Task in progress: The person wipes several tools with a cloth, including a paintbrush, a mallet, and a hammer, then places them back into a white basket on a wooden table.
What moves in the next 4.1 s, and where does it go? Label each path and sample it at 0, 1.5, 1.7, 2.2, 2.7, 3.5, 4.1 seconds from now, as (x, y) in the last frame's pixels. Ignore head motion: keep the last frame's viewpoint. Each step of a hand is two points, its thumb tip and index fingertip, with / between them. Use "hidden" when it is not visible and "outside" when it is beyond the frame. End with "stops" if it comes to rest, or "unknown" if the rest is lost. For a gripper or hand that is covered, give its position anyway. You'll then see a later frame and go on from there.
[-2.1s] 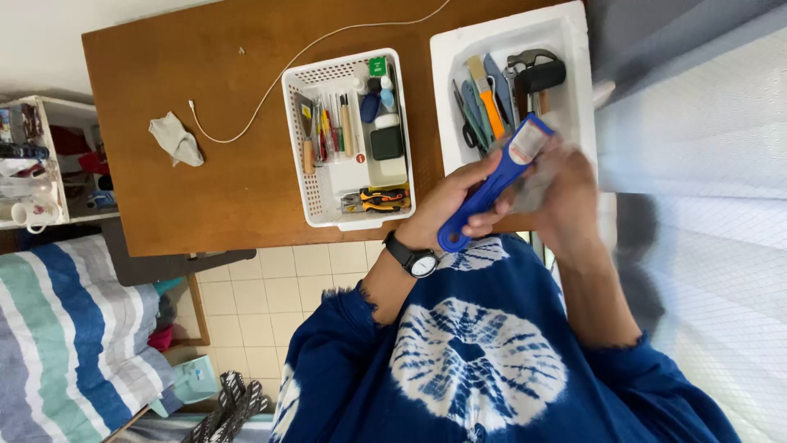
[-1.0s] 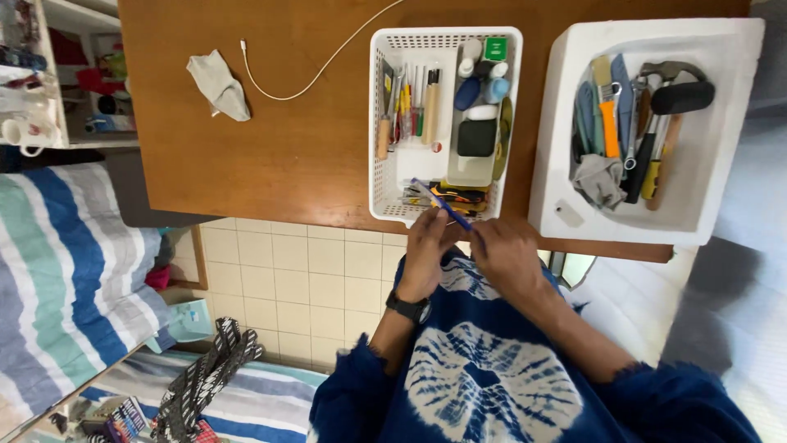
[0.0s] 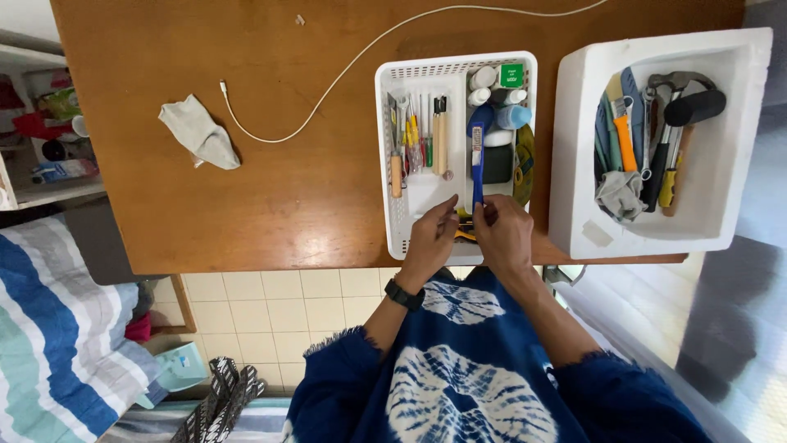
blue-handled scraper: (477, 172) (469, 167) (462, 174) (455, 216) (462, 214) stops
orange-handled paintbrush: (622, 128) (622, 128) (622, 128) (622, 128) (622, 128) (609, 127) (628, 184)
left hand: (455, 214)/(456, 194) (465, 195)/(468, 177) (450, 195)/(454, 178) (434, 230)/(435, 212) (448, 234)/(444, 214) (586, 223)/(589, 204) (645, 191)/(617, 181)
right hand: (480, 204)/(483, 202) (470, 198)/(473, 193) (470, 198)/(472, 195) (483, 219)/(478, 222) (490, 226)/(486, 220) (603, 159)/(618, 153) (620, 210)/(619, 197)

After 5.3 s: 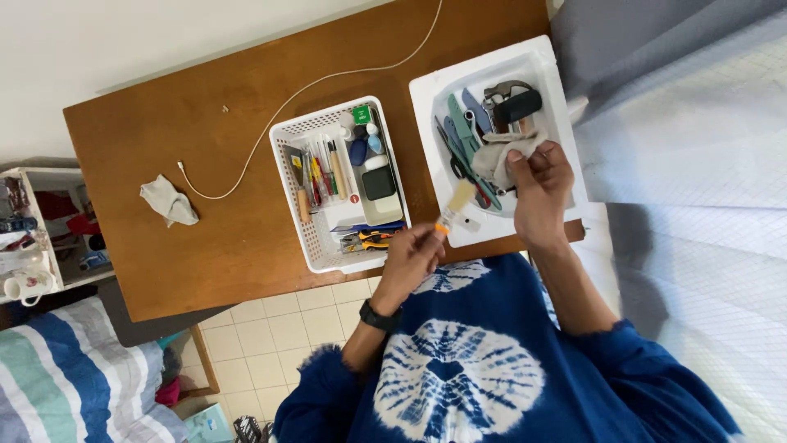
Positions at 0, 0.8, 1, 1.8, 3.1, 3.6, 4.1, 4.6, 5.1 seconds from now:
grey wiping cloth: (502, 160) (455, 193) (465, 196) (461, 177) (447, 174) (445, 164) (492, 138) (473, 175) (443, 216)
orange-handled paintbrush: (443, 228) (445, 211) (444, 206) (452, 200) (450, 191) (444, 186) (444, 207) (460, 201) (444, 223)
left hand: (440, 228)/(450, 241) (447, 215)/(452, 220) (441, 212)/(443, 219) (452, 209)/(456, 219) (446, 197)/(458, 201) (439, 194)/(451, 202) (437, 216)/(449, 222) (417, 194)/(421, 192) (429, 181)/(436, 187)
right hand: (509, 148)/(521, 144) (450, 195)/(446, 201) (465, 190)/(456, 190) (463, 163)/(457, 190) (454, 156)/(451, 162) (450, 154)/(449, 175) (509, 120)/(503, 103) (463, 182)/(452, 187) (432, 196)/(425, 212)

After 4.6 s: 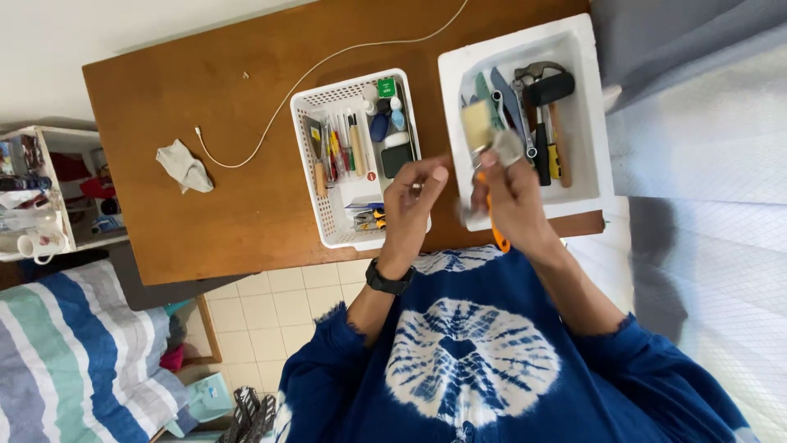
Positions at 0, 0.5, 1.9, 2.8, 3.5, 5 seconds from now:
grey wiping cloth: (502, 153) (467, 193) (477, 206) (456, 187) (473, 230) (459, 228)
orange-handled paintbrush: (486, 178) (468, 199) (450, 176) (444, 158) (459, 163) (455, 187)
left hand: (444, 167)/(448, 166) (457, 155)/(463, 162) (442, 157)/(449, 150) (453, 152)/(451, 160) (444, 144)/(455, 136) (457, 159)/(456, 151)
right hand: (490, 159)/(478, 164) (458, 171)/(448, 188) (458, 207)/(478, 212) (457, 181)/(470, 166) (480, 210)/(484, 204) (457, 205)/(440, 209)

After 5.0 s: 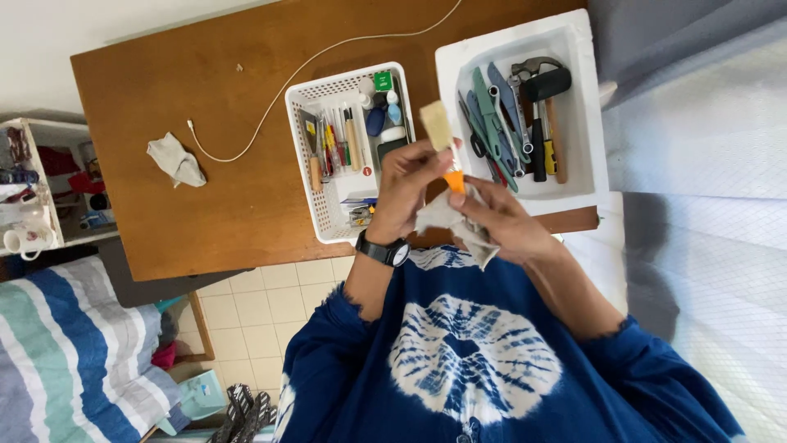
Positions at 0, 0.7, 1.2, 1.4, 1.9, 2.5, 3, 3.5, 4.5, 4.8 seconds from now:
grey wiping cloth: (457, 221) (457, 209) (485, 211) (503, 185) (436, 163) (465, 166) (495, 181) (497, 179) (492, 152) (492, 152)
orange-handled paintbrush: (454, 180) (461, 176) (428, 155) (434, 160) (452, 186) (458, 217) (452, 212) (452, 219) (389, 206) (386, 203)
left hand: (457, 152)/(455, 143) (452, 137)/(460, 151) (419, 130)/(432, 126) (424, 134)/(439, 137) (440, 151)/(455, 152) (468, 194)/(472, 205) (455, 217)/(448, 205) (486, 204)/(472, 195) (346, 219)/(337, 213) (374, 225)/(363, 205)
right hand: (456, 198)/(439, 202) (449, 185)/(447, 188) (473, 205)/(471, 194) (512, 187)/(509, 164) (451, 179)/(434, 164) (488, 162)/(487, 160) (480, 171)/(482, 192) (484, 149)/(480, 166) (403, 209)/(398, 210) (400, 200)/(395, 199)

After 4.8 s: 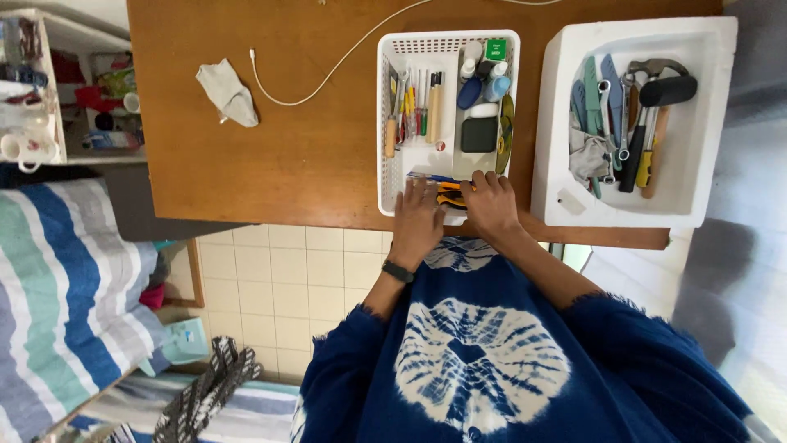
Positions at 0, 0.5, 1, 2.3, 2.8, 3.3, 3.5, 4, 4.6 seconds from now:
grey wiping cloth: (588, 156) (588, 156) (588, 156) (588, 156) (588, 156) (568, 156) (620, 160) (668, 149) (637, 187)
black rubber mallet with wooden handle: (665, 105) (665, 105) (665, 105) (669, 101) (620, 136) (573, 156) (578, 156) (627, 174) (635, 163)
left hand: (445, 208)/(436, 185) (454, 207)/(444, 192) (479, 204)/(478, 189) (567, 196)/(569, 185) (618, 145)/(611, 142) (551, 168)/(559, 170) (554, 169)/(562, 173) (592, 188)/(588, 197) (626, 189)/(608, 176)
right hand: (472, 187)/(466, 185) (465, 191)/(462, 191) (551, 179)/(550, 180) (642, 139)/(648, 145) (584, 183)/(583, 178) (575, 168)/(573, 165) (637, 153)/(646, 159) (666, 153)/(651, 142) (685, 165)/(668, 159)

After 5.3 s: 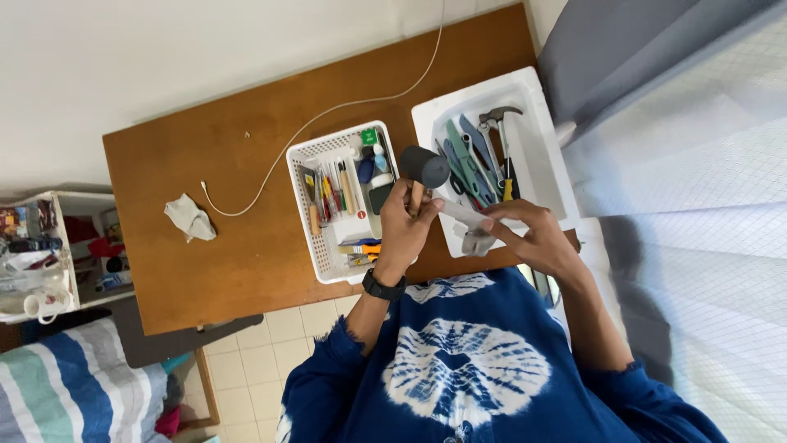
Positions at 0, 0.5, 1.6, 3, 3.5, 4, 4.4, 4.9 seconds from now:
grey wiping cloth: (471, 224) (462, 194) (493, 234) (502, 203) (480, 190) (431, 196) (441, 197) (451, 186)
black rubber mallet with wooden handle: (421, 180) (453, 209) (482, 219) (445, 210) (421, 202) (424, 186) (422, 189) (440, 209)
left hand: (437, 199)/(425, 192) (458, 218)/(450, 228) (473, 232)/(487, 234) (438, 196)/(448, 197) (399, 180)/(420, 185) (424, 189)/(437, 193) (420, 186)/(431, 206) (431, 174)/(447, 176)
right hand: (487, 225)/(485, 221) (466, 215)/(456, 212) (509, 199)/(472, 196) (537, 164)/(520, 162) (490, 183)/(496, 170) (435, 201)/(429, 179) (435, 206)/(435, 202) (449, 194)/(452, 210)

